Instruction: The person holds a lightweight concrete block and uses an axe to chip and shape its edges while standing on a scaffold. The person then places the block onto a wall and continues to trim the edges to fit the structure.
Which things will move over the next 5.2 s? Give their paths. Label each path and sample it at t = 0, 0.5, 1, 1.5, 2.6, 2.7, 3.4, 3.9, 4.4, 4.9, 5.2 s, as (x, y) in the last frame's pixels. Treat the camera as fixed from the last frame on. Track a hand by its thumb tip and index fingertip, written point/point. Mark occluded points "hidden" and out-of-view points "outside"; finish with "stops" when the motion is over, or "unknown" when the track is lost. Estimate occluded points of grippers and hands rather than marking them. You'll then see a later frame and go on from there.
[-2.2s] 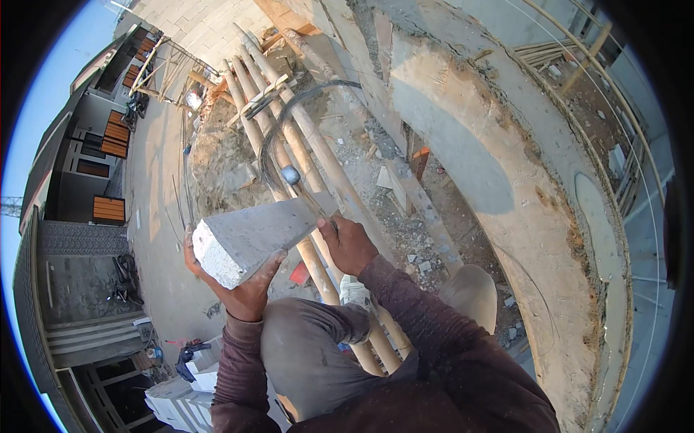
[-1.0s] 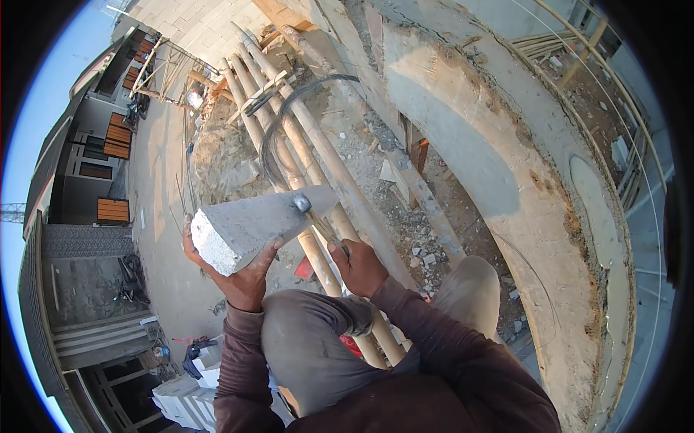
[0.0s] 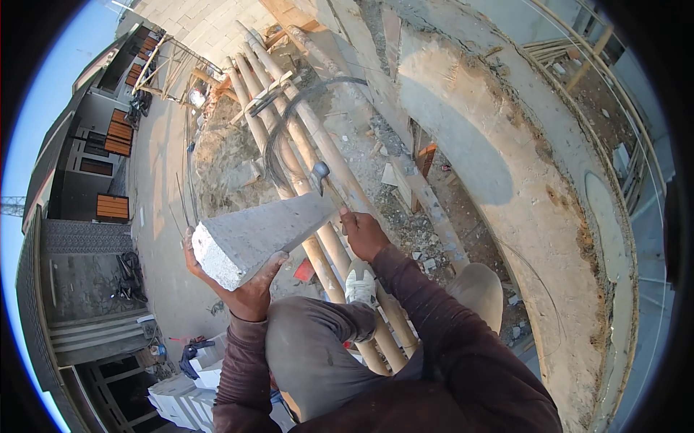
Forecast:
light gray concrete block: (258, 235) (258, 234) (262, 238) (255, 233) (258, 231) (256, 237) (248, 202) (261, 161) (258, 230) (250, 255) (254, 258)
wooden-handled axe: (334, 196) (323, 183) (329, 210) (332, 205) (333, 218) (331, 218) (347, 211) (395, 222) (355, 209) (328, 228) (339, 222)
left hand: (287, 257)/(186, 232) (288, 261)/(186, 234) (288, 259)/(188, 233) (282, 253)/(183, 229) (279, 252)/(183, 233) (280, 252)/(184, 233) (280, 203)/(194, 177) (272, 127)/(206, 102) (276, 261)/(191, 221) (274, 289)/(190, 255) (275, 288)/(197, 257)
right hand: (340, 207)/(346, 225) (331, 205)/(333, 222) (338, 218)/(346, 236) (342, 229)/(348, 244) (341, 225)/(351, 242) (340, 226)/(353, 244) (357, 229)/(366, 244) (393, 242)/(402, 253) (362, 241)/(367, 236) (332, 267)/(340, 250) (345, 248)/(357, 245)

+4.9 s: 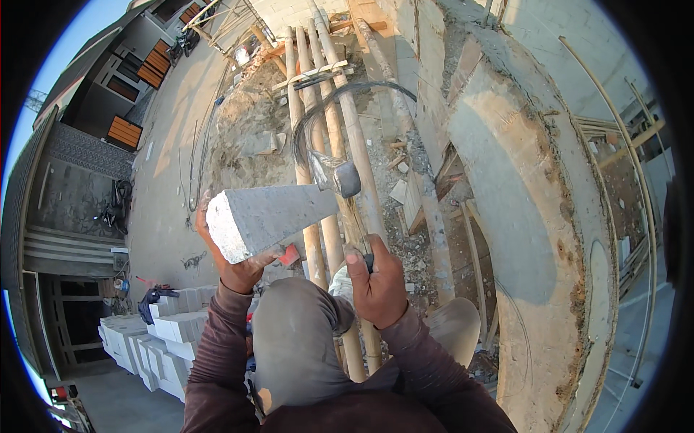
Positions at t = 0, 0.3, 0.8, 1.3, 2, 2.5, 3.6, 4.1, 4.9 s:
light gray concrete block: (269, 215) (271, 220) (274, 229) (282, 232) (284, 206) (287, 211) (282, 206) (282, 217) (280, 209)
wooden-handled axe: (351, 216) (358, 216) (345, 199) (358, 211) (367, 187) (354, 196) (358, 205) (361, 180) (357, 207)
left hand: (281, 256)/(207, 194) (281, 256)/(213, 199) (298, 270)/(213, 210) (304, 262)/(218, 208) (302, 241)/(223, 176) (312, 250)/(226, 185) (301, 243)/(217, 180) (297, 257)/(208, 200) (297, 244)/(213, 187)
right hand: (344, 253)/(353, 241) (356, 241)/(367, 243) (346, 224)/(355, 232) (353, 228)/(366, 237) (363, 209)/(370, 216) (354, 209)/(361, 217) (361, 220)/(369, 231) (354, 200)/(354, 207) (358, 224)/(365, 232)

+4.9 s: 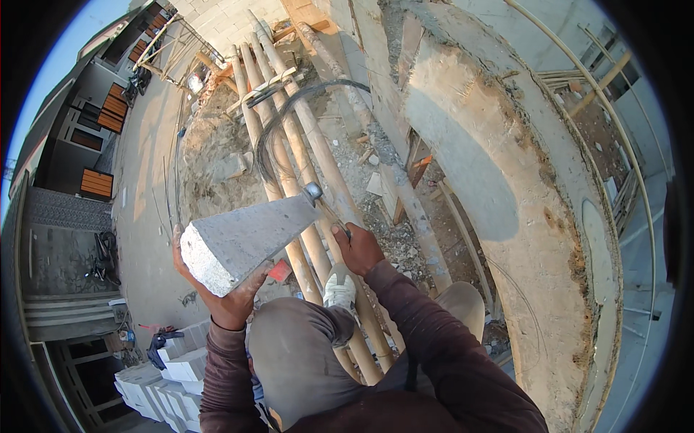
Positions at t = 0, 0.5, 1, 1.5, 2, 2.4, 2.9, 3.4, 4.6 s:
light gray concrete block: (246, 238) (251, 239) (246, 238) (247, 239) (285, 251) (354, 272) (348, 252) (228, 141) (264, 224)
wooden-handled axe: (329, 213) (314, 205) (329, 211) (325, 215) (357, 209) (359, 207) (353, 182) (331, 134) (349, 227)
left hand: (271, 269)/(177, 231) (278, 274)/(178, 234) (266, 268)/(172, 232) (268, 272)/(174, 234) (307, 286)/(239, 218) (351, 338)/(380, 286) (286, 167)/(291, 188) (178, 93)/(188, 80) (286, 251)/(226, 205)
right hand: (333, 230)/(343, 236) (323, 211)/(334, 220) (331, 228)/(341, 236) (332, 224)/(342, 235) (343, 216)/(344, 244) (344, 208)/(340, 229) (341, 223)/(343, 219) (310, 192)/(314, 149) (370, 307)/(369, 262)

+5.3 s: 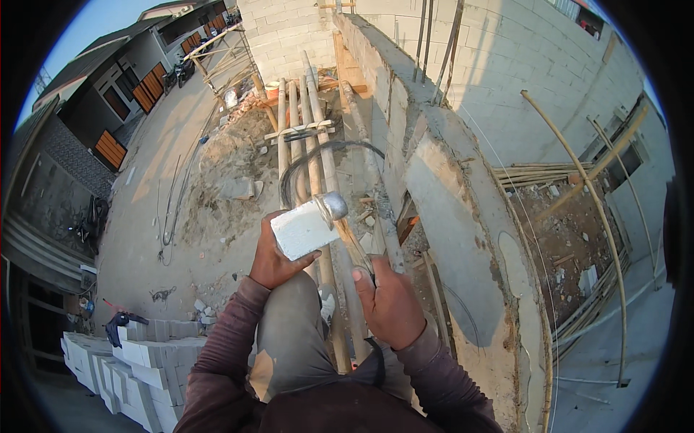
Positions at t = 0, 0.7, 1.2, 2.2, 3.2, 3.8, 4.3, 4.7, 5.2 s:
light gray concrete block: (305, 231) (295, 233) (291, 236) (285, 238) (277, 237) (275, 237) stops
wooden-handled axe: (349, 240) (393, 250) (404, 237) (319, 213) (348, 173) (330, 239) (317, 220) (305, 207) (311, 185)
left hand: (317, 253)/(289, 211) (308, 254)/(281, 213) (303, 257)/(274, 215) (296, 259)/(264, 221) (286, 259)/(254, 223) (287, 258)/(253, 222) (284, 261)/(249, 225) (289, 261)/(252, 225) (283, 261)/(248, 228)
right hand: (356, 274)/(365, 257) (380, 284)/(382, 264) (384, 268)/(376, 252) (336, 234)/(347, 247) (355, 222)/(359, 244) (342, 258)/(352, 268) (332, 248)/(343, 257) (321, 225)/(333, 242) (326, 213)/(335, 230)

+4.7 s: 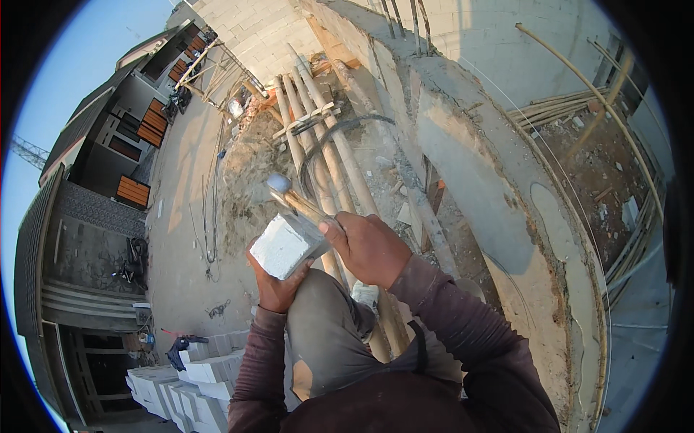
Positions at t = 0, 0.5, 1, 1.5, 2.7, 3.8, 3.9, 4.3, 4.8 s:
wooden-handled axe: (305, 207) (299, 184) (335, 181) (340, 218) (351, 213) (345, 210) (344, 224) (340, 189) (336, 211)
left hand: (310, 261)/(265, 234) (304, 263)/(261, 239) (302, 262)/(258, 240) (299, 261)/(255, 239) (294, 261)/(257, 238) (290, 264)/(253, 243) (291, 264)/(254, 243) (294, 271)/(251, 251) (296, 277)/(265, 258)
right hand: (324, 222)/(345, 235) (321, 211)/(341, 224) (352, 217)/(360, 236) (352, 240)/(359, 251) (354, 230)/(354, 247) (346, 231)/(349, 244) (348, 235)/(350, 247) (345, 217)/(347, 230) (346, 222)/(346, 238)

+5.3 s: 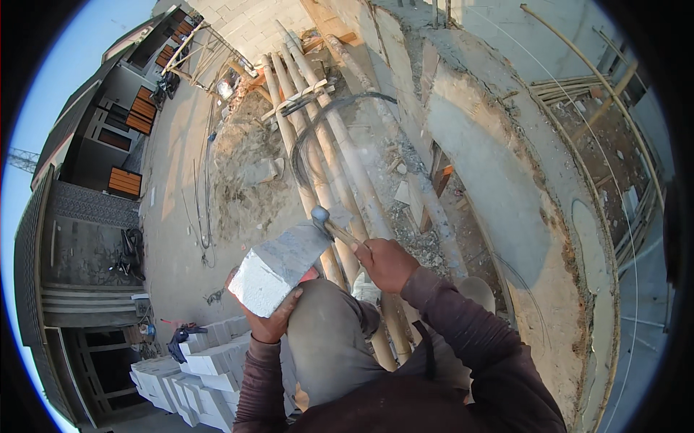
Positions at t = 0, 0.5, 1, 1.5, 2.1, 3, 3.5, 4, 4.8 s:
light gray concrete block: (285, 260) (274, 267) (275, 265) (280, 259) (269, 262) (272, 268) (278, 260) (285, 267) (250, 202)
wooden-handled axe: (338, 233) (316, 215) (322, 199) (316, 220) (302, 207) (331, 228) (352, 241) (338, 231) (351, 161)
left hand: (296, 288)/(261, 265) (293, 296)/(243, 271) (293, 296)/(241, 269) (293, 296)/(242, 268) (281, 289)/(250, 271) (284, 294)/(253, 273) (292, 294)/(244, 267) (293, 294)/(261, 270) (257, 204)/(219, 180)
right hand: (348, 246)/(358, 252) (342, 234)/(351, 253) (330, 230)/(339, 245) (327, 228)/(341, 243) (332, 231)/(346, 248) (343, 247)/(355, 261) (362, 249)/(373, 262) (350, 239)/(361, 247) (363, 185)/(351, 196)

